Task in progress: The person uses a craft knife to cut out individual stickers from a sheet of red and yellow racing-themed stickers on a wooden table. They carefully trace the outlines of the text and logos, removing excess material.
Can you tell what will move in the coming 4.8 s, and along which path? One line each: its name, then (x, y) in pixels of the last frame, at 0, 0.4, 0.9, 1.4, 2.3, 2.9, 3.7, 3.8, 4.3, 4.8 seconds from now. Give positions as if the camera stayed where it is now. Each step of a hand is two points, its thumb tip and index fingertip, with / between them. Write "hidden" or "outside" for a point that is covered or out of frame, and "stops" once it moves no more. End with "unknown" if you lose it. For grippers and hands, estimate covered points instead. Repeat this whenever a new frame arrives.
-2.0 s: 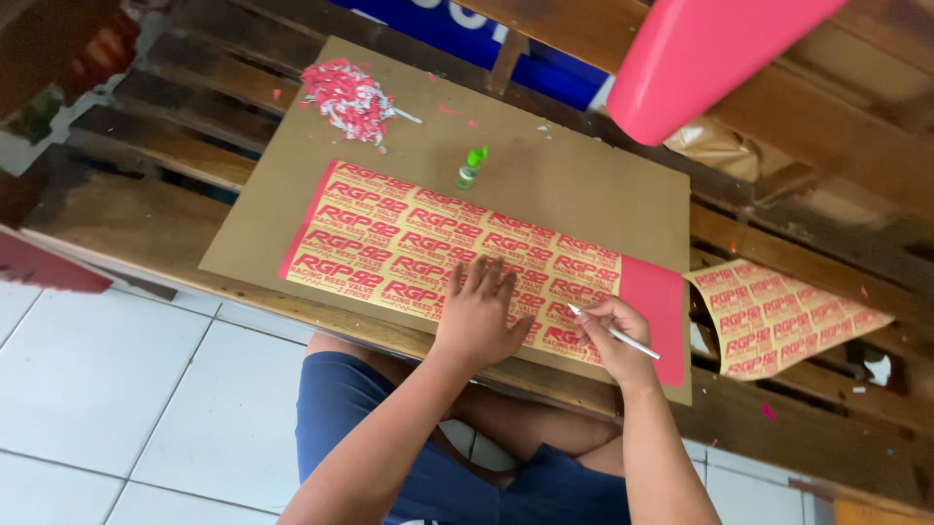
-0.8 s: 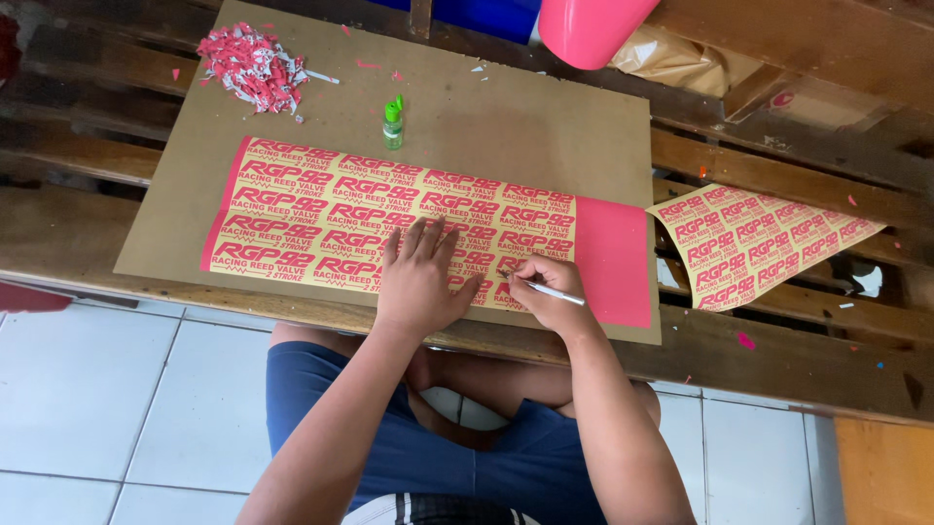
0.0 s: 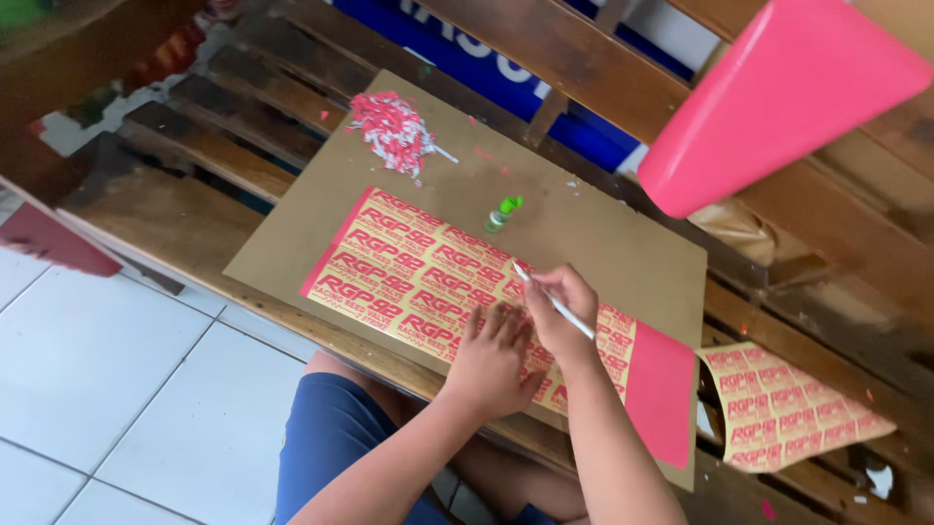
white-handled craft knife: (555, 302) (450, 151) (637, 361) (679, 444) (645, 431) (650, 433) (649, 431) (649, 429) (660, 428) (651, 425)
right hand: (522, 284)/(526, 281) (422, 147)/(424, 152) (612, 334)/(606, 327) (657, 415)/(652, 411) (613, 414)/(618, 417) (616, 415)/(619, 420) (615, 414)/(619, 420) (615, 414)/(620, 419) (625, 408)/(631, 417) (617, 411)/(619, 414)

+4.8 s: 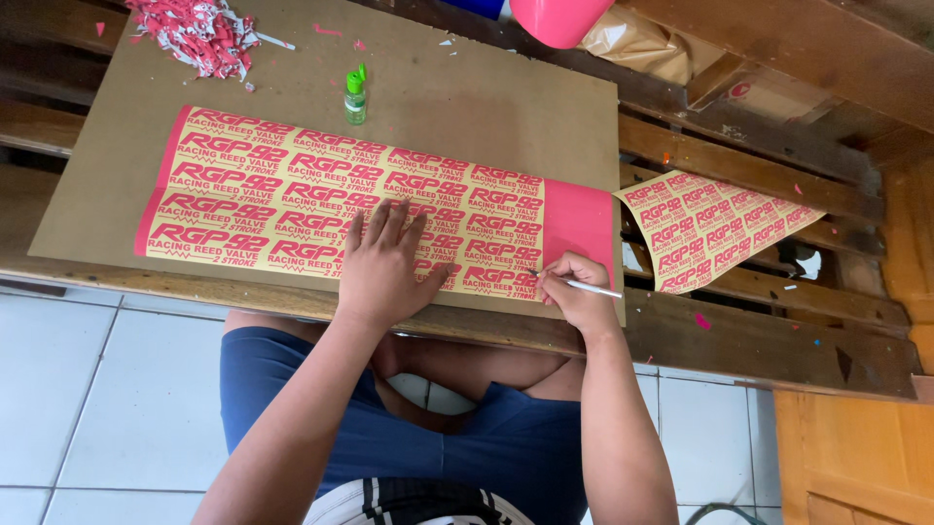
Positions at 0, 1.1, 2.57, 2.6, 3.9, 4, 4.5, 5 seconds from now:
white-handled craft knife: (578, 284) (576, 286) (580, 287) (580, 287) (580, 284) (584, 284) (628, 269) (301, 49)
right hand: (544, 281)/(546, 282) (543, 281)/(546, 284) (545, 284)/(547, 288) (545, 284)/(548, 289) (548, 282)/(552, 287) (549, 279)/(554, 285) (589, 250)/(593, 251) (259, 65)/(264, 69)

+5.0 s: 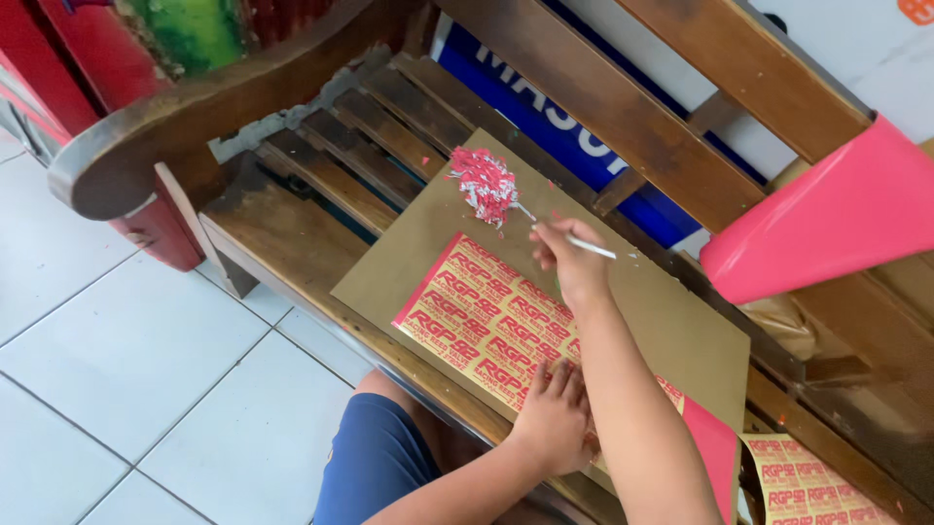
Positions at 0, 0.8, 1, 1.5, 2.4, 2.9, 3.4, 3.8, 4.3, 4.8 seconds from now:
white-handled craft knife: (574, 239) (715, 500) (706, 517) (685, 499) (689, 503) (641, 412) (545, 214) (713, 482) outside outside
right hand: (537, 235)/(539, 238) (687, 464)/(687, 461) (671, 479)/(677, 478) (653, 480)/(658, 482) (656, 480)/(660, 483) (609, 384)/(615, 387) (524, 210)/(527, 220) (680, 443)/(683, 444) (669, 504)/(675, 505) (656, 506)/(662, 506)

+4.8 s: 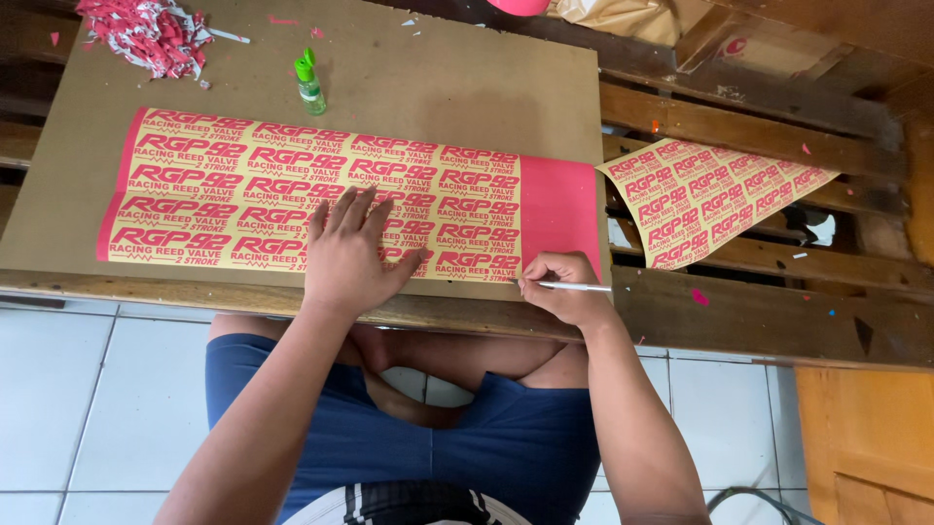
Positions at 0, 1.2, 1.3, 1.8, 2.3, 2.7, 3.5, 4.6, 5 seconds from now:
white-handled craft knife: (563, 286) (561, 286) (569, 283) (567, 257) (205, 11) (315, 71) (555, 283) stops
right hand: (522, 286)/(526, 283) (519, 285)/(524, 283) (522, 285)/(528, 283) (525, 239)/(528, 237) (171, 25)/(167, 30) (275, 67)/(278, 71) (512, 281)/(522, 282) stops

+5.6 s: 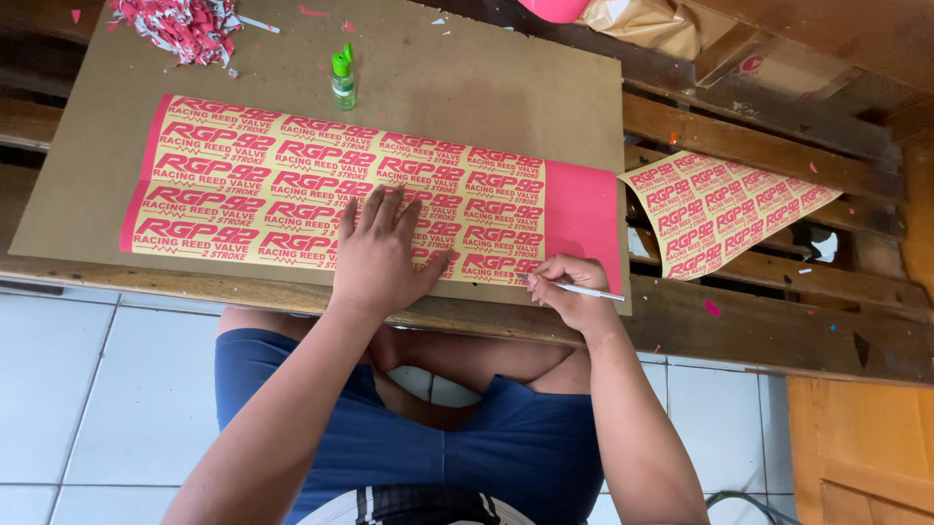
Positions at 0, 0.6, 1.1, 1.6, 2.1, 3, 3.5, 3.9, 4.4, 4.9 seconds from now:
white-handled craft knife: (575, 287) (569, 288) (568, 288) (583, 286) (482, 178) (558, 216) (581, 291) stops
left hand: (448, 254)/(417, 204) (449, 255)/(418, 204) (450, 254)/(417, 205) (448, 256)/(417, 204) (453, 258)/(419, 202) (458, 273)/(431, 218) (454, 259)/(423, 205) stops
right hand: (529, 282)/(539, 288) (525, 282)/(535, 288) (526, 283)/(533, 287) (540, 276)/(549, 282) (441, 175)/(444, 174) (530, 206)/(522, 198) (539, 291)/(548, 283) stops

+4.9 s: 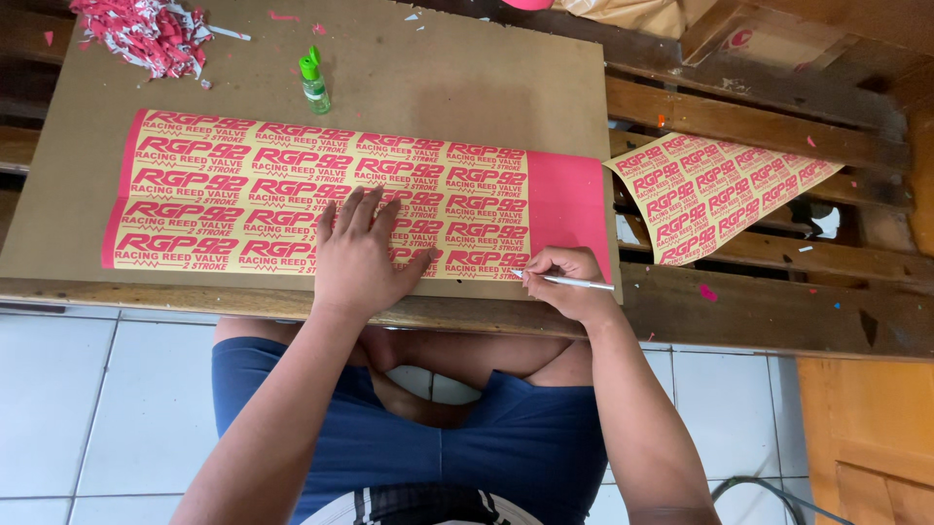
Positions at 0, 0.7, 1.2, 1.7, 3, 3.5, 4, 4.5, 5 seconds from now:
white-handled craft knife: (563, 280) (564, 279) (565, 279) (563, 280) (226, 22) (404, 123) (570, 287) (565, 288) (562, 289)
right hand: (523, 280)/(530, 275) (524, 278)/(530, 276) (523, 277)/(531, 276) (523, 278)/(530, 276) (188, 41)/(194, 47) (363, 120)/(361, 118) (527, 288)/(534, 281) stops

